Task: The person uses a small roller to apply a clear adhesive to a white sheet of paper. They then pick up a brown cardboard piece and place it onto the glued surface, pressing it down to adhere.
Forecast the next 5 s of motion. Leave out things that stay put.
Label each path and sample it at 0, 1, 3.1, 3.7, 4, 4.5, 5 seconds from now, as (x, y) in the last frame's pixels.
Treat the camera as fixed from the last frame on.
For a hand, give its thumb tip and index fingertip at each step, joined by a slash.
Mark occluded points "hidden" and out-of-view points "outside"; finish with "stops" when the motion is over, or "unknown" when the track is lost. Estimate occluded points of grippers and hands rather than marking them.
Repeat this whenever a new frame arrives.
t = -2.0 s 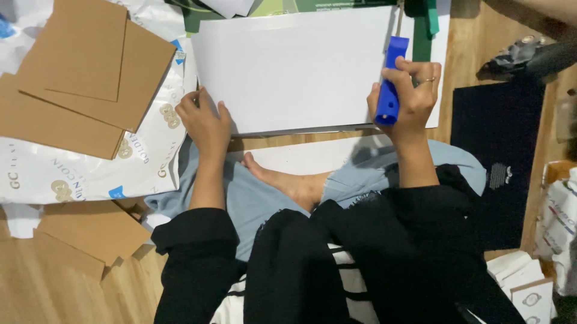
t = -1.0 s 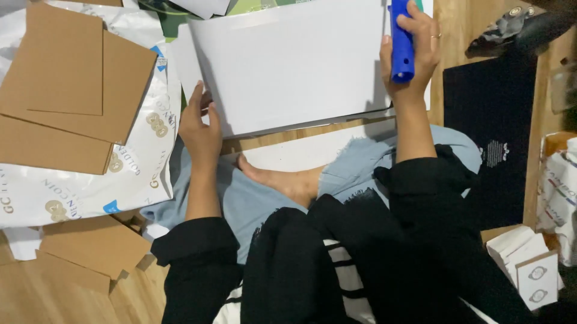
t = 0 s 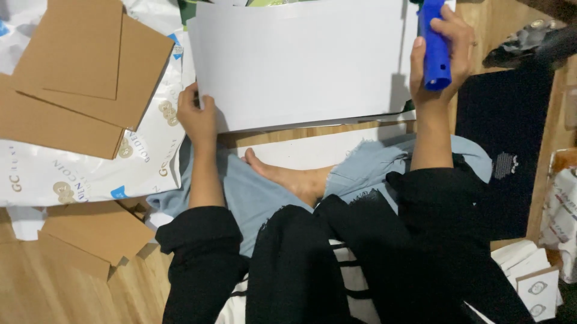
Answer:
small paint roller with blue handle: (434, 27) (502, 85) (449, 16) (423, 125) (444, 152) (460, 151) (470, 176)
right hand: (422, 39)/(434, 24) outside outside (419, 157)/(426, 162) (455, 169)/(459, 179) (484, 163)/(489, 171) (502, 189)/(510, 200)

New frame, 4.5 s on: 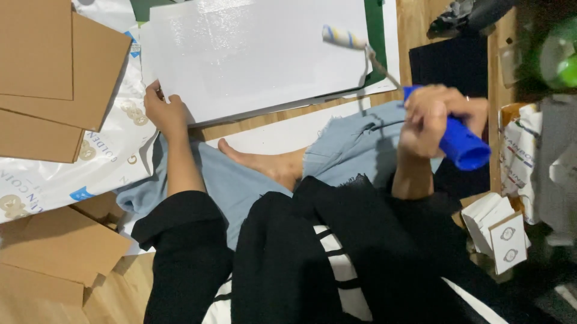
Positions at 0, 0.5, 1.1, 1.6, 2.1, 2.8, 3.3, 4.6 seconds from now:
small paint roller with blue handle: (412, 95) (425, 117) (403, 72) (462, 79) (472, 60) (480, 72) (509, 51) (266, 118)
white paper sheet with notched corners: (257, 52) (257, 51) (257, 45) (259, 50) (255, 55) (257, 57) (252, 53) (266, 42)
right hand: (434, 100)/(440, 108) (453, 121)/(462, 131) (392, 50)/(408, 43) (513, 41)/(507, 57) (525, 27)/(527, 33) (541, 44)/(523, 50) outside/(560, 37) (232, 134)/(254, 135)

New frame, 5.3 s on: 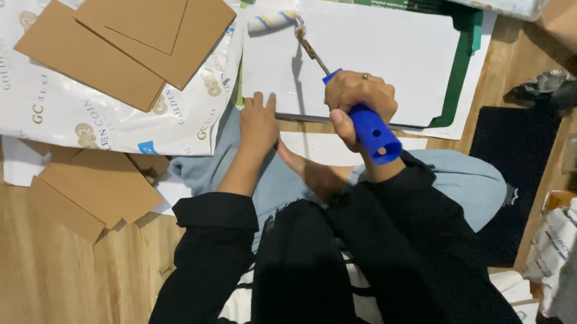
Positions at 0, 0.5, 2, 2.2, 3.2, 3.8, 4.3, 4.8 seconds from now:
small paint roller with blue handle: (334, 81) (308, 82) (399, 102) (396, 121) (349, 105) (342, 88) (430, 122) (370, 129)
left hand: (268, 118)/(270, 98) (268, 116)/(273, 96) (246, 97)/(252, 76) (251, 92)/(252, 75) (202, 80)/(220, 61) (190, 87)/(209, 59) (239, 78)/(246, 70) (226, 79)/(227, 69)
right hand: (326, 115)/(335, 120) (300, 101)/(311, 105) (444, 95)/(487, 102) (432, 107)/(458, 102) (391, 79)/(403, 88) (379, 60)/(393, 70) (482, 103)/(489, 114) (404, 110)/(414, 117)

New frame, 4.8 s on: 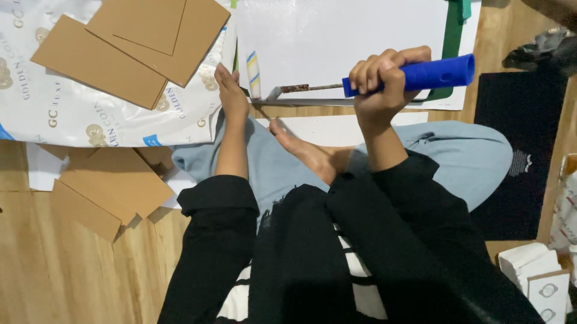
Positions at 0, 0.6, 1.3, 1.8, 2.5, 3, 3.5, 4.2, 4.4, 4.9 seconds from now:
small paint roller with blue handle: (352, 86) (458, 94) (450, 74) (472, 39) (487, 51) (516, 52) (526, 78) (501, 54) (532, 73) (476, 63)
white paper sheet with notched corners: (341, 45) (341, 45) (341, 45) (341, 45) (341, 45) (341, 45) (341, 45) (330, 46) (324, 49) (330, 50)
left hand: (219, 69)/(220, 63) (243, 69)/(224, 54) (327, 102)/(328, 97) (324, 107)/(328, 97) (364, 113)/(372, 94) (379, 94)/(384, 99) (380, 88)/(390, 93) (254, 76)/(237, 66) (245, 83)/(228, 68) (240, 75)/(222, 61)
right hand: (381, 62)/(392, 68) (516, 74)/(517, 82) (436, 103)/(443, 100) (456, 65)/(453, 67) (476, 76)/(476, 77) (512, 77)/(516, 76) (528, 103)/(532, 101) (492, 76)/(493, 79) outside (541, 15)/(551, 23)

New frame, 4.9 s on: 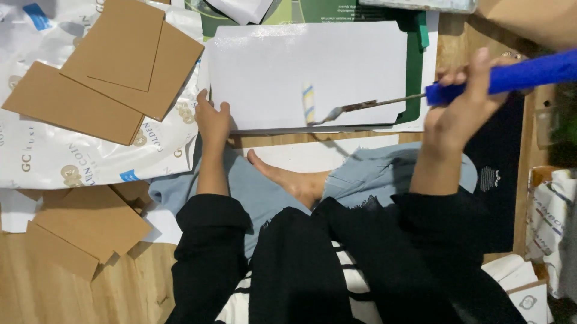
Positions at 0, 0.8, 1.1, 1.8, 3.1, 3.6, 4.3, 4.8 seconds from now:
small paint roller with blue handle: (435, 95) (478, 76) (489, 80) (485, 77) (488, 59) (488, 54) (442, 21) outside
white paper sheet with notched corners: (308, 76) (317, 72) (318, 71) (313, 77) hidden outside outside outside
left hand: (221, 105)/(204, 91) (223, 100)/(207, 75) (230, 98)/(212, 72) (205, 50)/(218, 51) unknown
right hand: (485, 54)/(496, 59) (520, 101)/(502, 87) (524, 110)/(511, 94) (517, 97)/(502, 93) (516, 75)/(504, 70) (514, 69)/(503, 76) (422, 50)/(427, 38) outside

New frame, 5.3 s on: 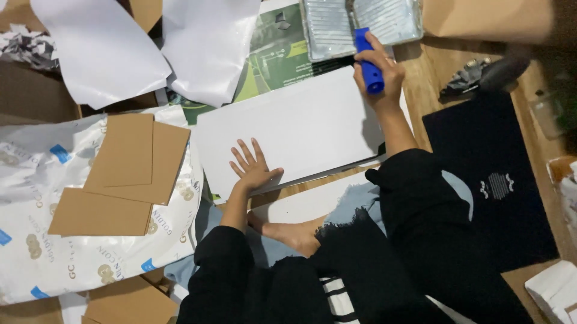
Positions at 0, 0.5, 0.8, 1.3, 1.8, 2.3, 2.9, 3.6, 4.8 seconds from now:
small paint roller with blue handle: (362, 40) (397, 29) (378, 43) (338, 33) (321, 53) (331, 57) (393, 111) (427, 95) (464, 72)
left hand: (283, 171)/(252, 140) (278, 167)/(249, 138) (278, 164)/(252, 139) (283, 159)/(256, 142) (280, 157)/(256, 141) (261, 160)/(243, 144) (237, 156)/(219, 140) (268, 167)/(252, 152) (261, 174)/(222, 165)
right hand: (357, 65)/(357, 59) (390, 50)/(394, 44) (370, 73)/(371, 75) (334, 62)/(341, 61) (316, 87)/(320, 89) (326, 97)/(322, 92) (439, 77)/(448, 73) (452, 58)/(467, 73) (515, 35)/(500, 53)

